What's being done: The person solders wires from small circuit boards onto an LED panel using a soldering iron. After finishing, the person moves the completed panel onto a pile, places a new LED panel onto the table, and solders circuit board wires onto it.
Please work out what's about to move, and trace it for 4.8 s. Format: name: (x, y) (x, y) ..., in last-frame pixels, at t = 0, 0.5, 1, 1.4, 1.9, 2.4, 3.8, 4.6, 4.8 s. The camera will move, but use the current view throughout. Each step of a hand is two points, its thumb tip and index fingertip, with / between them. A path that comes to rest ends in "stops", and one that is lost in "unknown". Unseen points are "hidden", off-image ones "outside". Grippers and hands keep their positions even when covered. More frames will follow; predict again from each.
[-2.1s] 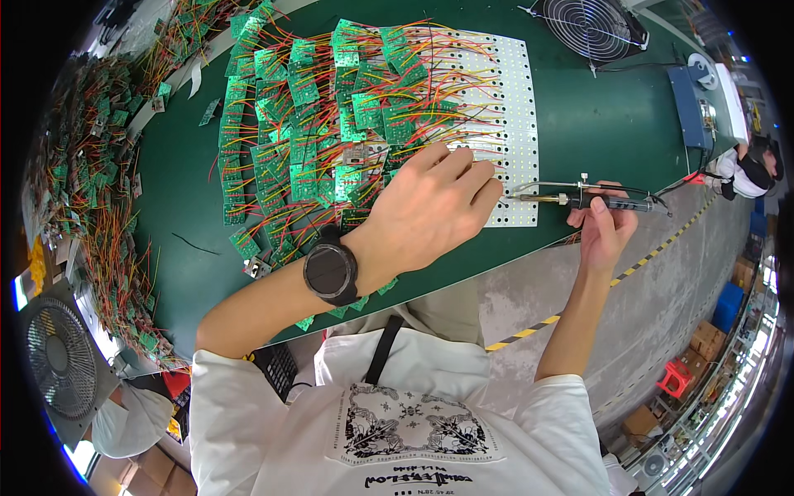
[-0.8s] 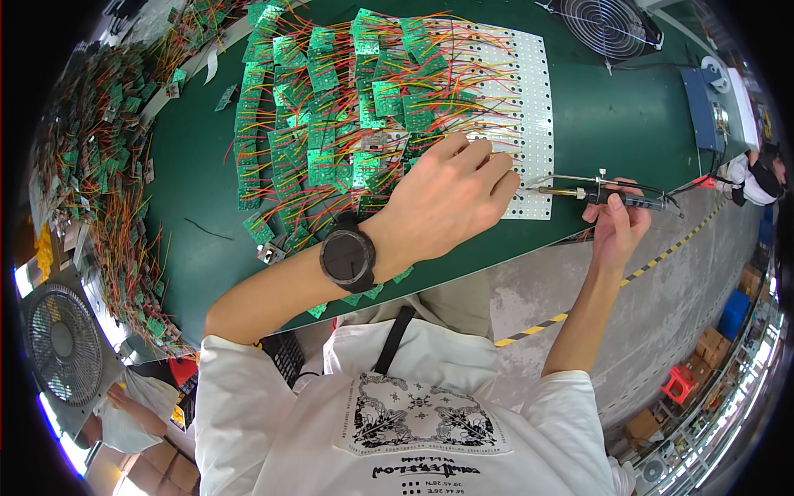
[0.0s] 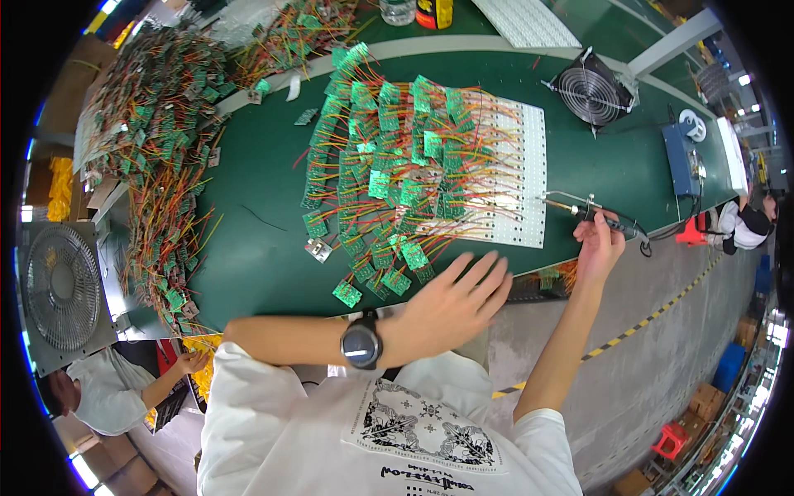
soldering iron: (595, 216) (591, 188) (600, 152) (597, 155) (594, 153) (595, 154) (601, 162) (586, 223) (584, 224)
small green circuit board with wires: hidden hidden hidden hidden (190, 198) (278, 204) hidden hidden hidden
left hand: (486, 315)/(504, 280) (435, 297)/(453, 263) (373, 271)/(379, 251) (193, 180)/(187, 175) (199, 198)/(190, 192) (259, 201)/(263, 192) (492, 235)/(488, 230) stops
right hand: (600, 213)/(596, 207) (601, 189)/(596, 182) (610, 158)/(604, 154) (605, 158)/(599, 156) (603, 156)/(597, 152) (603, 154)/(597, 152) (606, 160)/(601, 158) (586, 222)/(581, 213) (586, 221)/(582, 213)

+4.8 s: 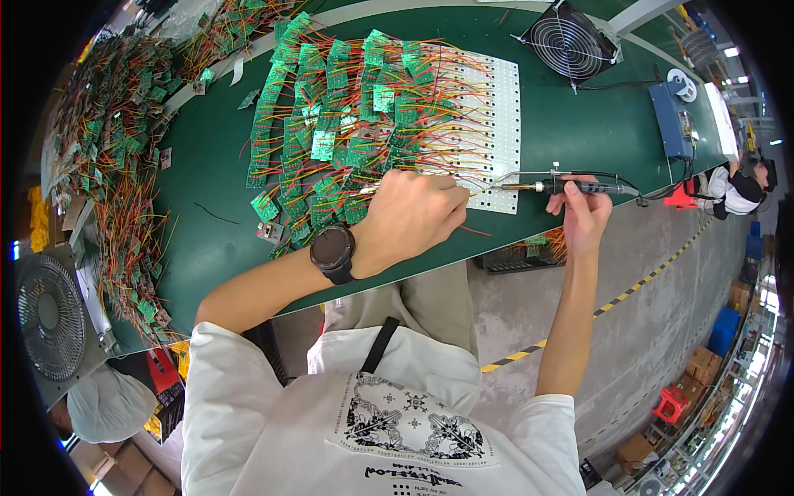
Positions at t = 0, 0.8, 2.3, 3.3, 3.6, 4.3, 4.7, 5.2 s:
soldering iron: (568, 187) (565, 186) (573, 186) (563, 191) (565, 191) (571, 179) (569, 173) (567, 171)
right hand: (570, 184)/(565, 175) (568, 184)/(562, 176) (577, 183)/(571, 175) (566, 189)/(563, 178) (568, 189)/(565, 178) (573, 174)/(569, 166) (582, 174)/(575, 165) (578, 172)/(573, 161)

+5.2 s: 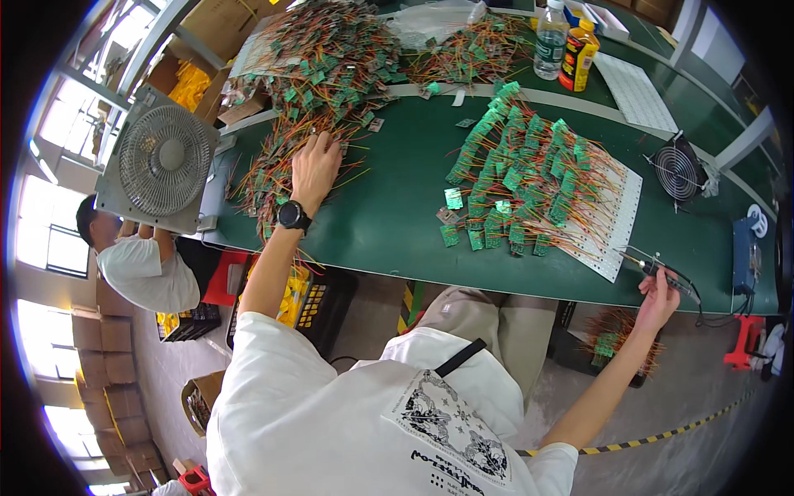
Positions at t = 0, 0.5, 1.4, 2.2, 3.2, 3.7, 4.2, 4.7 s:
small green circuit board with wires: hidden (400, 198) (388, 219) (460, 236) hidden hidden hidden hidden
left hand: (339, 154)/(335, 148) (395, 205)/(395, 195) (386, 204)/(379, 178) (464, 218)/(472, 212) (585, 270)/(586, 264) stops

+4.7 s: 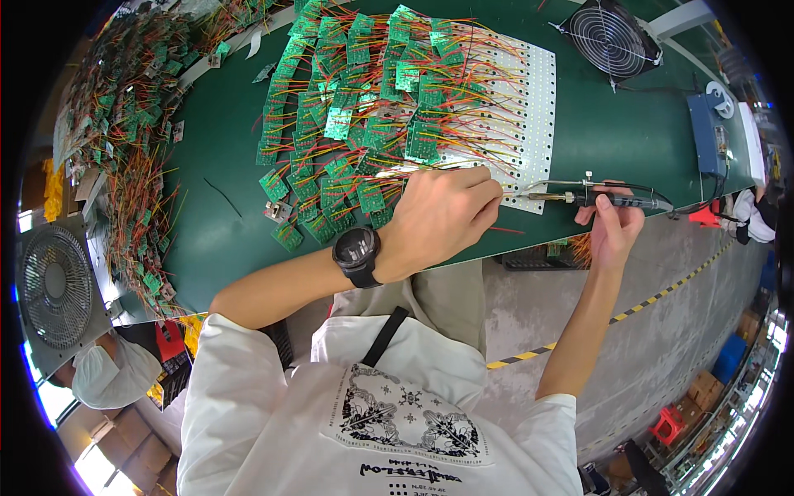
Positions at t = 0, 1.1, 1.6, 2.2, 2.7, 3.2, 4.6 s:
left hand: (492, 200)/(490, 200) (490, 207)/(489, 202) (490, 207)/(490, 199) (488, 220)/(487, 211) (484, 214)/(489, 201) (494, 224)/(501, 213) (486, 207)/(488, 200)

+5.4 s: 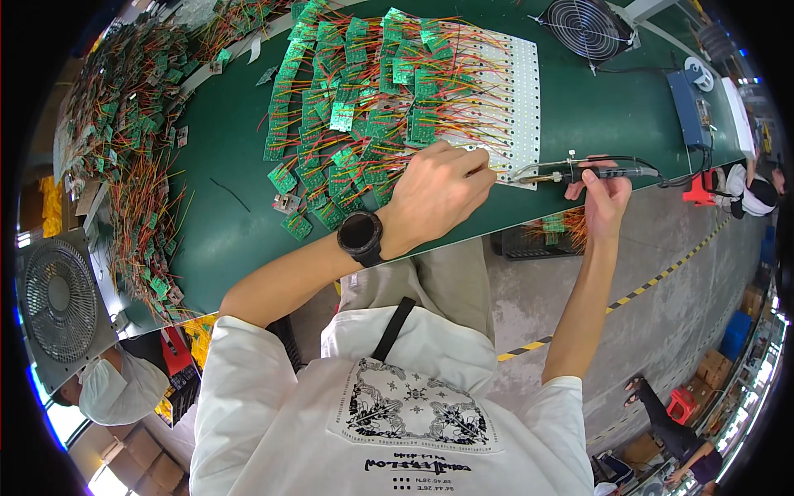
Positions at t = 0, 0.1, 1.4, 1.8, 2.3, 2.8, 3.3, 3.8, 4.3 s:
soldering iron: (584, 174) (584, 174) (618, 107) stops
white LED panel with wired circuit boards: (471, 102) (471, 102) (471, 102) (463, 83) (449, 75) (456, 96) (456, 96) (456, 96) (451, 116)
left hand: (485, 188)/(486, 181) (485, 187)/(486, 180) (499, 204)/(507, 185) (540, 167)/(544, 152) (553, 144)/(539, 119) (514, 39)/(503, 33) outside/(420, 7) (447, 1)/(410, 19) (460, 24)/(421, 31)
right hand: (587, 172)/(583, 160) (588, 171)/(584, 160) (620, 103)/(614, 99) (625, 106)/(619, 100) (629, 108)/(623, 101) (634, 113)/(628, 106) unknown

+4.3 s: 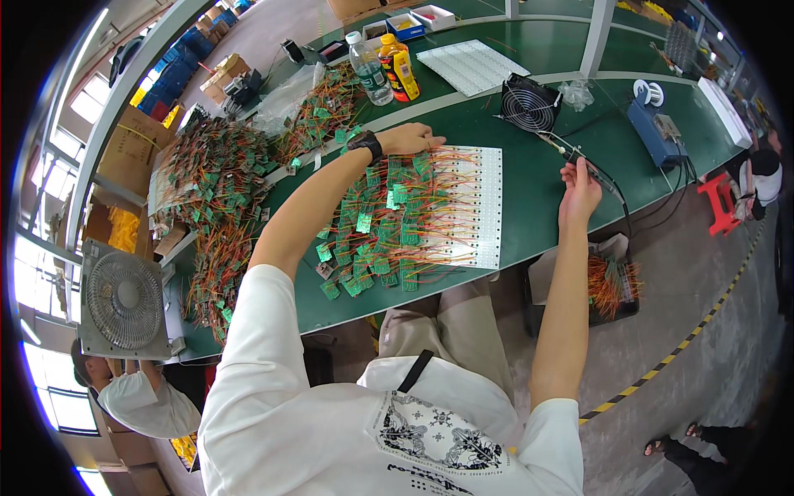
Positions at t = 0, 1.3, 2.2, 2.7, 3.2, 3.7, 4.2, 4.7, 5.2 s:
soldering iron: (577, 159) (572, 159) (570, 159) (581, 164) (574, 166) (576, 165) (567, 166) (566, 170) (558, 166)
white LED panel with wired circuit boards: (447, 206) (271, 117) (162, 158) (161, 129) (174, 159) (174, 162) (184, 156) stops
left hand: (445, 139)/(425, 148) (237, 149)/(243, 142) (158, 188)/(149, 187) (151, 154)/(144, 150) (159, 193)/(156, 179) (155, 188)/(159, 191) (289, 114)/(287, 103) (473, 97)/(473, 101) (466, 94)/(464, 96)
right hand: (582, 160)/(577, 157) (583, 162)/(578, 162) (578, 159)/(575, 159) (590, 166)/(586, 166) (583, 165)/(579, 167) (584, 165)/(580, 164) (575, 163)/(570, 165) (570, 167)/(566, 166) (563, 165)/(561, 164)

